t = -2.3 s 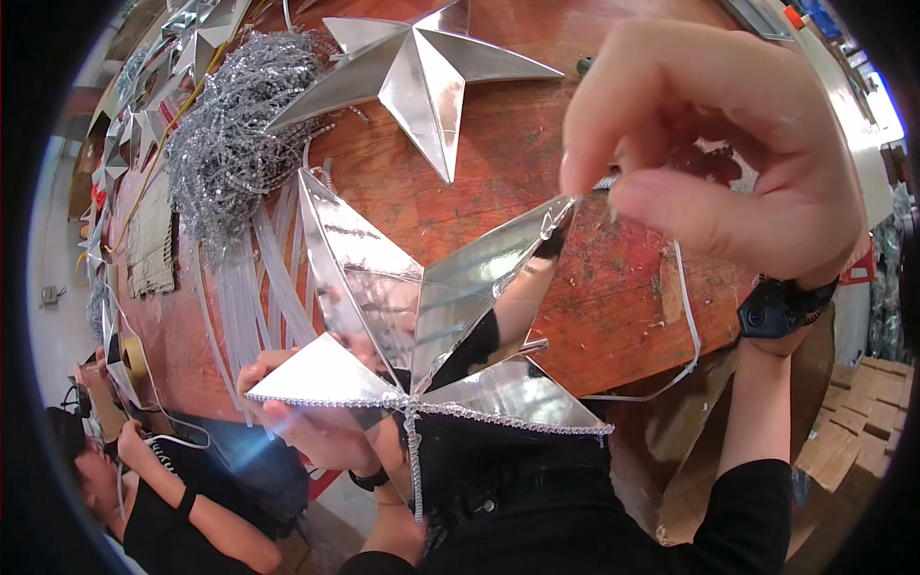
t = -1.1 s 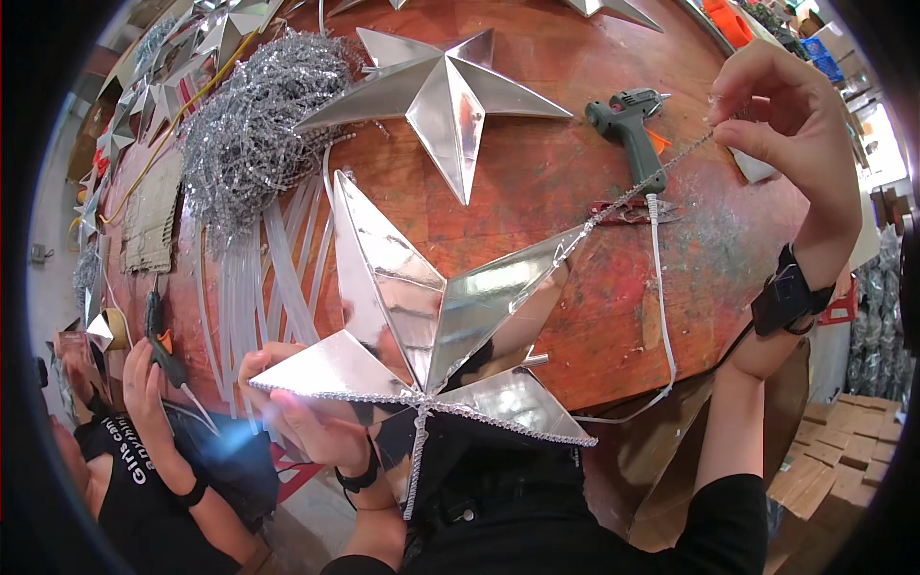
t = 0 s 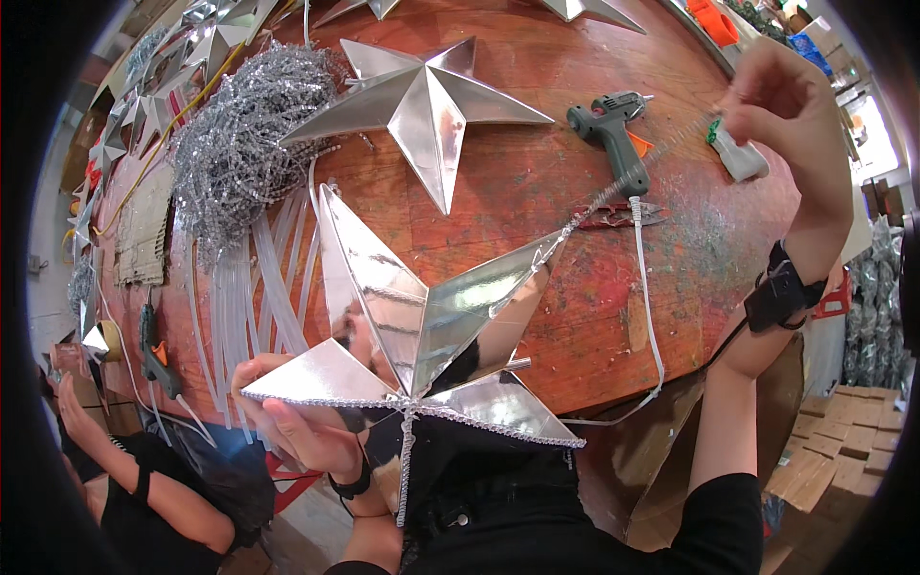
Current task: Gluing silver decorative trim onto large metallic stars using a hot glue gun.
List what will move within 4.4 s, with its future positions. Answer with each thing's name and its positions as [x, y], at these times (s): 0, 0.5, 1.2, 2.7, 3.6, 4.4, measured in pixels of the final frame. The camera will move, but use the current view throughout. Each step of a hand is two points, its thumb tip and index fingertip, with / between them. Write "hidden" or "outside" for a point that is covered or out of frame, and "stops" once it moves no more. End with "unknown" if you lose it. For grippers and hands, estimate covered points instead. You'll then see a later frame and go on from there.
large silver metallic star: [411, 379] [418, 380] [414, 381] [409, 375] [421, 377] [431, 380]
silver beaded trim strand: [637, 170] [639, 170] [562, 186] [608, 182] [553, 286] [438, 383]
right hand: [725, 114]/[745, 101] [764, 81]/[753, 58] [614, 180]/[571, 148] [680, 112]/[665, 112] [606, 238]/[494, 180] [491, 371]/[418, 362]

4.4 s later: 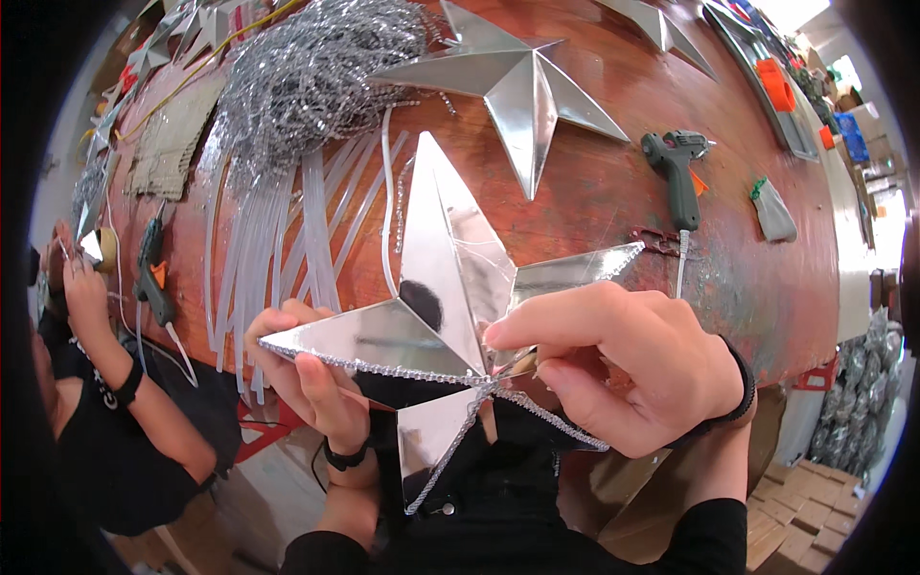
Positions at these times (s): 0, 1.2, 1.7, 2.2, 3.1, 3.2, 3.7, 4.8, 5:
silver beaded trim strand: [515, 362] [520, 344] [499, 362] [528, 319] [561, 314] [559, 312] [567, 312] [572, 310] [575, 309]
right hand: [563, 360]/[507, 336] [547, 354]/[512, 294] [527, 384]/[506, 286] [617, 362]/[589, 272] [567, 348]/[556, 320] [568, 348]/[557, 323] [610, 374]/[577, 333] [631, 350]/[594, 293] [635, 399]/[596, 297]

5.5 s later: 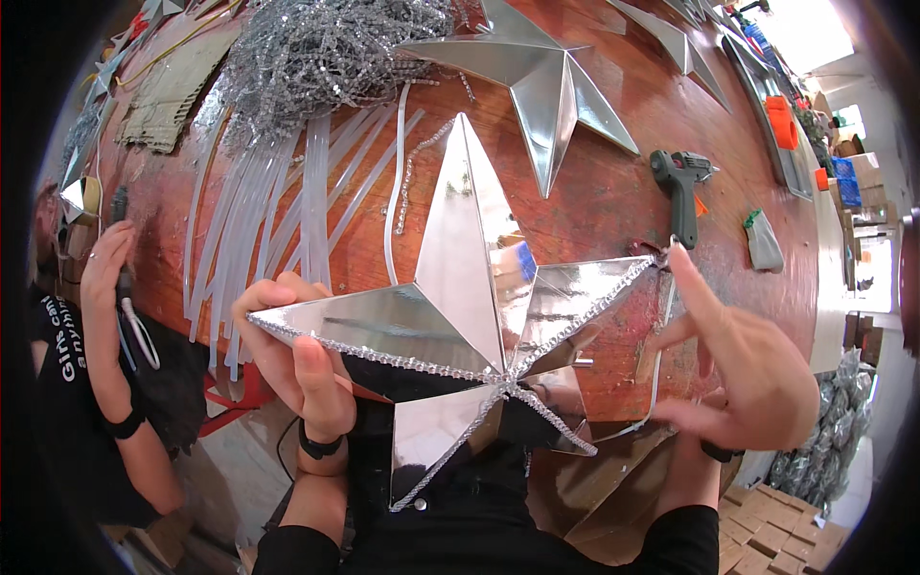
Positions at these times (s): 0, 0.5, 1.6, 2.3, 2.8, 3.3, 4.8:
right hand: [662, 409]/[674, 256] [663, 316]/[644, 263] [713, 243]/[721, 213] [893, 226]/[859, 240] unknown

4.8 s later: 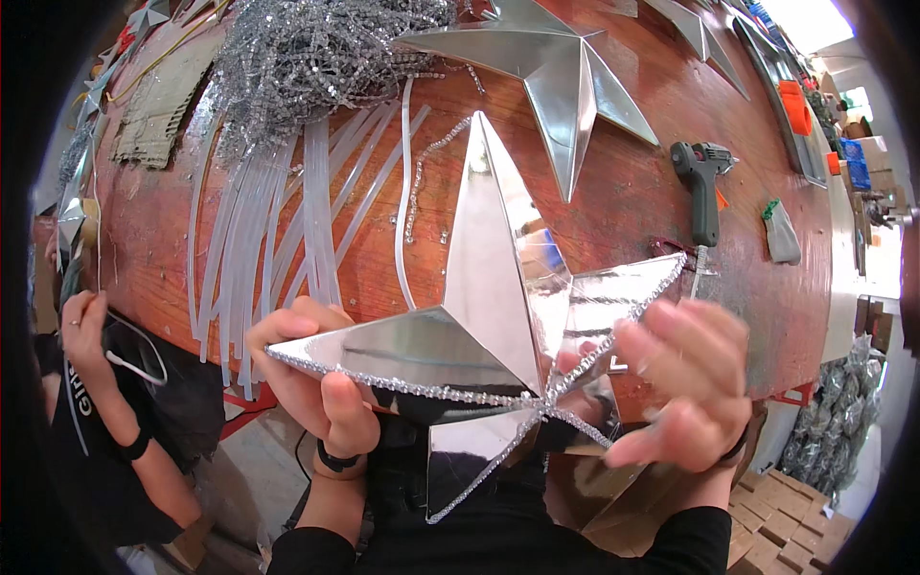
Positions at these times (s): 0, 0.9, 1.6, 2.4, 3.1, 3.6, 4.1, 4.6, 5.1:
large silver metallic star: [525, 377] [538, 383] [513, 371] [483, 354] [491, 362] [517, 362] [524, 365] stops
silver beaded trim strand: [618, 331] [633, 331] [614, 330] [592, 344] [560, 434] [571, 434] stops
dark green hot glue gun: [700, 181] [700, 181] [708, 178] [768, 210] [730, 334] [697, 353] [681, 349] stops
left hand: [331, 386]/[300, 315] [341, 396]/[298, 319] [306, 379]/[268, 277] [442, 461]/[402, 394] [371, 377]/[345, 296] [318, 317]/[323, 283] stops
right hand: [609, 449]/[669, 387] [767, 423]/[874, 405] [694, 200]/[728, 166] [792, 218]/[755, 193] [767, 362]/[695, 225] [773, 352]/[673, 253] [767, 352]/[677, 236] [775, 358]/[673, 236] [767, 362]/[672, 238]

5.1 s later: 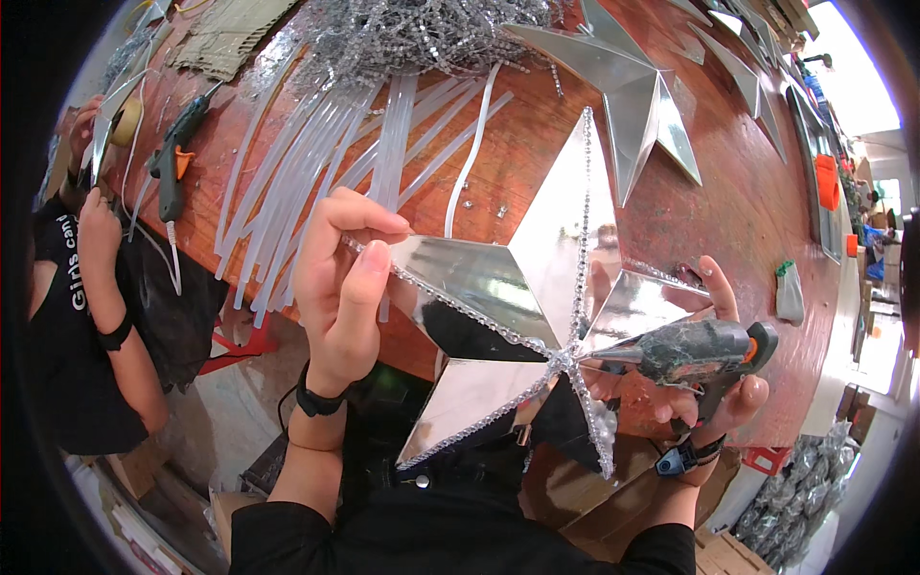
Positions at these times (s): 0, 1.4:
right hand: [766, 377]/[695, 264] [738, 391]/[693, 271]

